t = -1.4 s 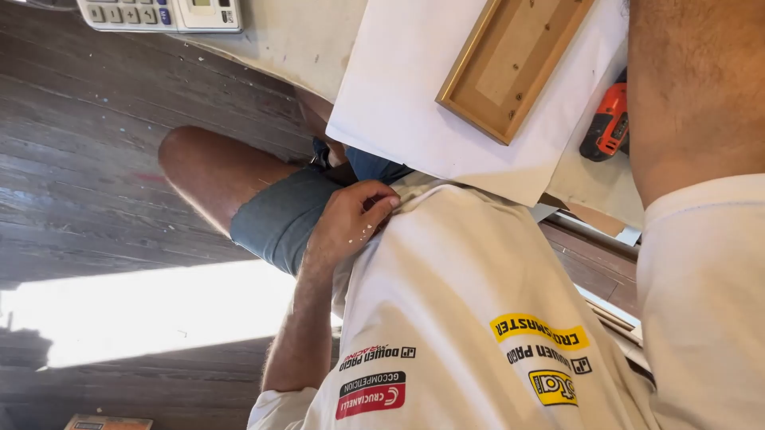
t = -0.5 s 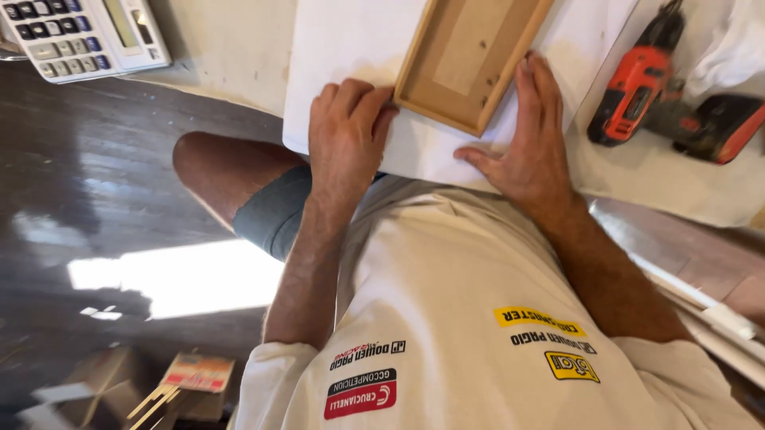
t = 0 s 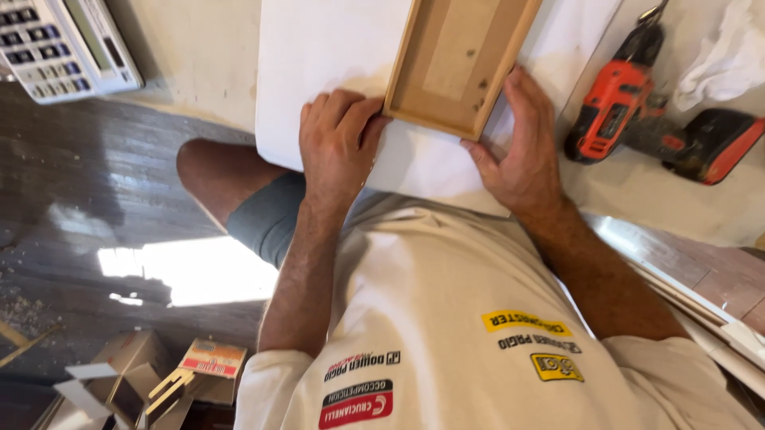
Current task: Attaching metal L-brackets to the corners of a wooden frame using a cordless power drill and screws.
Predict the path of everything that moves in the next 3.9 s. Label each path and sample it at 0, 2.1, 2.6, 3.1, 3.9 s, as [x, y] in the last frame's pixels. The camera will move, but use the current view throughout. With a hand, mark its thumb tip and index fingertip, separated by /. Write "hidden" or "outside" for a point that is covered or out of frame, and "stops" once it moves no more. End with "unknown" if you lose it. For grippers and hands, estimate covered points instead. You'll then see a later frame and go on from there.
left hand: [385, 111]/[381, 106] [396, 105]/[396, 95] [393, 102]/[385, 99] stops

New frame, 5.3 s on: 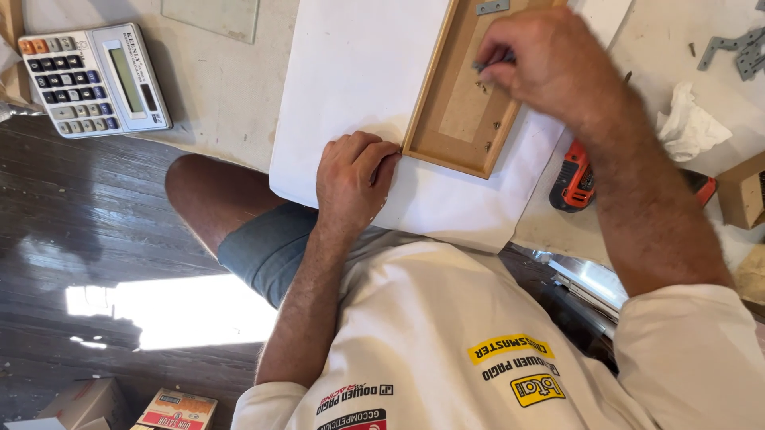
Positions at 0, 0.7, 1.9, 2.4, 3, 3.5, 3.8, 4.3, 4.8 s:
grey metal L-bracket: [493, 62] [461, 105] [445, 87] [448, 124] [461, 92] [419, 154] [413, 154] stops
left hand: [394, 151]/[394, 149] [394, 150]/[395, 147] [390, 149]/[392, 148] [391, 149]/[392, 147] [390, 148]/[390, 149] [394, 158]/[395, 135] [411, 161]/[408, 137] [404, 160]/[389, 148] [407, 155]/[410, 124]
right hand: [479, 81]/[481, 65] [448, 114]/[450, 99] [446, 106]/[443, 94] [453, 116]/[448, 114] [464, 97]/[466, 79] [429, 161]/[431, 156] [436, 151]/[445, 122] [419, 158]/[425, 147] [422, 158]/[427, 145]

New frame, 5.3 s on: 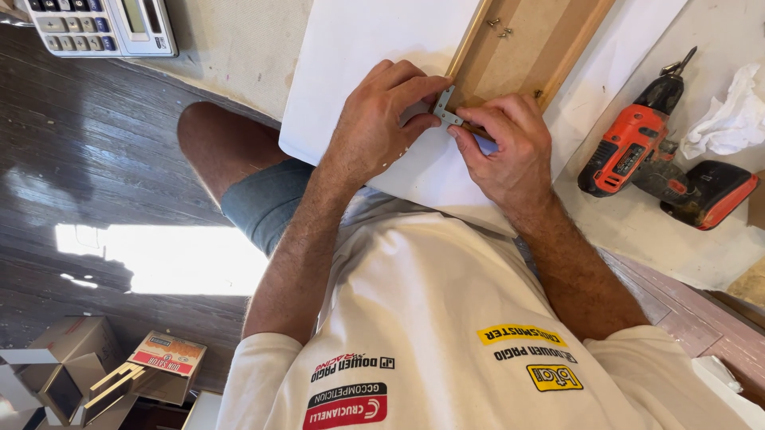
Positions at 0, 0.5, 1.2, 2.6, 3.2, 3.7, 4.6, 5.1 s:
orange and black cordless drill: [651, 161] [651, 161] [651, 161] [651, 161] [651, 161] [651, 161] [657, 204] [552, 220]
small metal screw: [493, 21] [493, 21] [493, 21] hidden hidden hidden [421, 139] [428, 151]
left hand: [438, 116]/[449, 82] [383, 81]/[374, 42] [338, 60]/[340, 24] [343, 59]/[346, 28] [441, 123]/[441, 98] [494, 144]/[489, 143] [413, 145]/[415, 145] [417, 146]/[429, 149]
right hand: [453, 120]/[461, 110] [453, 122]/[463, 110] [454, 123]/[464, 111] [494, 31]/[504, 34] [467, 91]/[475, 100] [512, 178]/[488, 161] [616, 209]/[616, 209] [523, 233]/[529, 225]

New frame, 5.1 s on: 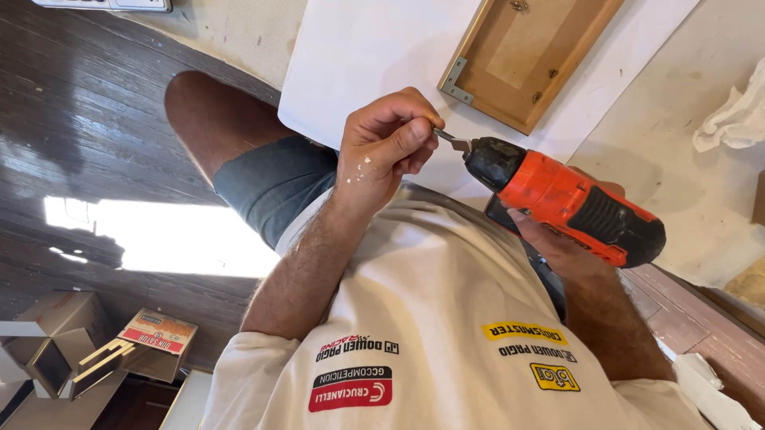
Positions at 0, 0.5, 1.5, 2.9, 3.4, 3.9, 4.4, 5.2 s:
orange and black cordless drill: [562, 205] [540, 220] [525, 174] [694, 156] [694, 154] [695, 152] [694, 153] [685, 157]
small metal screw: [435, 129] [432, 146] [460, 88] hidden hidden hidden hidden hidden
left hand: [425, 120]/[438, 124] [427, 137]/[428, 142] [448, 80]/[441, 29] [444, 105]/[457, 55] [441, 109]/[455, 45] [436, 102]/[434, 62] [445, 101]/[445, 75] [443, 94]/[443, 54]
right hand: [528, 219]/[535, 211] [520, 201]/[515, 180] [532, 164]/[526, 142] [672, 129]/[720, 101] [671, 126]/[708, 104] [670, 122]/[701, 102] [670, 121]/[700, 102] [630, 180]/[668, 169]

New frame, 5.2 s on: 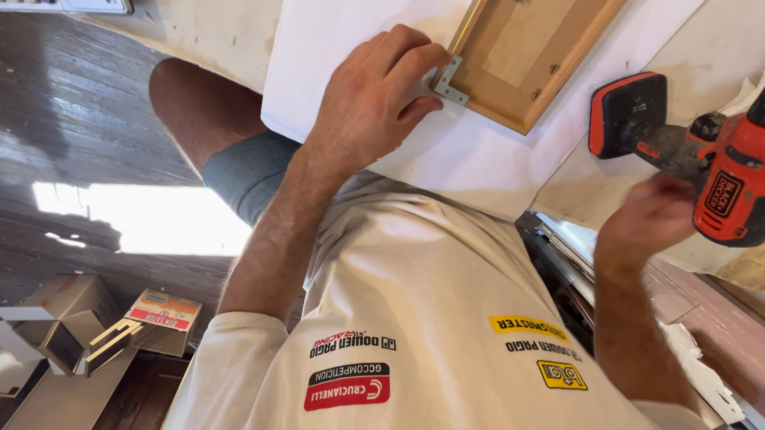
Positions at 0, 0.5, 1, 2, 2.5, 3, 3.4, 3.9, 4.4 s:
left hand: [440, 95]/[440, 59] [434, 92]/[448, 51] [419, 90]/[418, 50] [423, 96]/[442, 88] [408, 92]/[444, 75] [448, 95]/[437, 81] [455, 96]/[444, 81] stops
right hand: [635, 183]/[675, 175] [454, 105]/[471, 92] [457, 101]/[471, 94] [460, 96]/[471, 94] [460, 96]/[473, 96] [560, 184]/[564, 192] [629, 181]/[616, 187] [652, 182]/[667, 164] [655, 174]/[718, 157]

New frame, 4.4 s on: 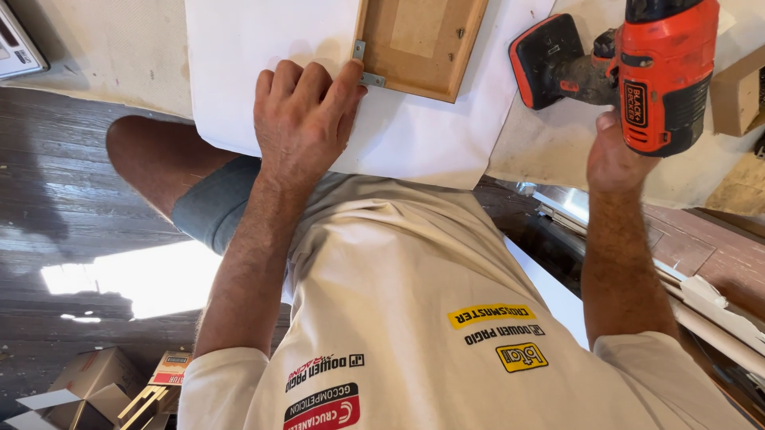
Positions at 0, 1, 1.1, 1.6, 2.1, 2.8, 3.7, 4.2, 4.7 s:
orange and black cordless drill: [631, 79] [737, 89] [731, 90] [555, 109] [538, 105] [480, 72] [497, 77] [483, 64] [478, 65]
grey metal L-bracket: [363, 67] [364, 68] [363, 68] [358, 69] [356, 70] [360, 73] [349, 73] stops
left hand: [364, 78]/[352, 64] [366, 80]/[353, 63] [366, 79]/[352, 65] [359, 81]/[347, 66] [356, 80]/[344, 69] [359, 79]/[343, 73] [319, 84]/[337, 69] stops
right hand: [600, 114]/[649, 80] [755, 83]/[761, 74] [683, 107]/[715, 58] [568, 127]/[558, 76] [553, 117]/[539, 61] [505, 102]/[472, 19] [482, 103]/[515, 90] [476, 92]/[491, 85] [478, 93]/[479, 77]

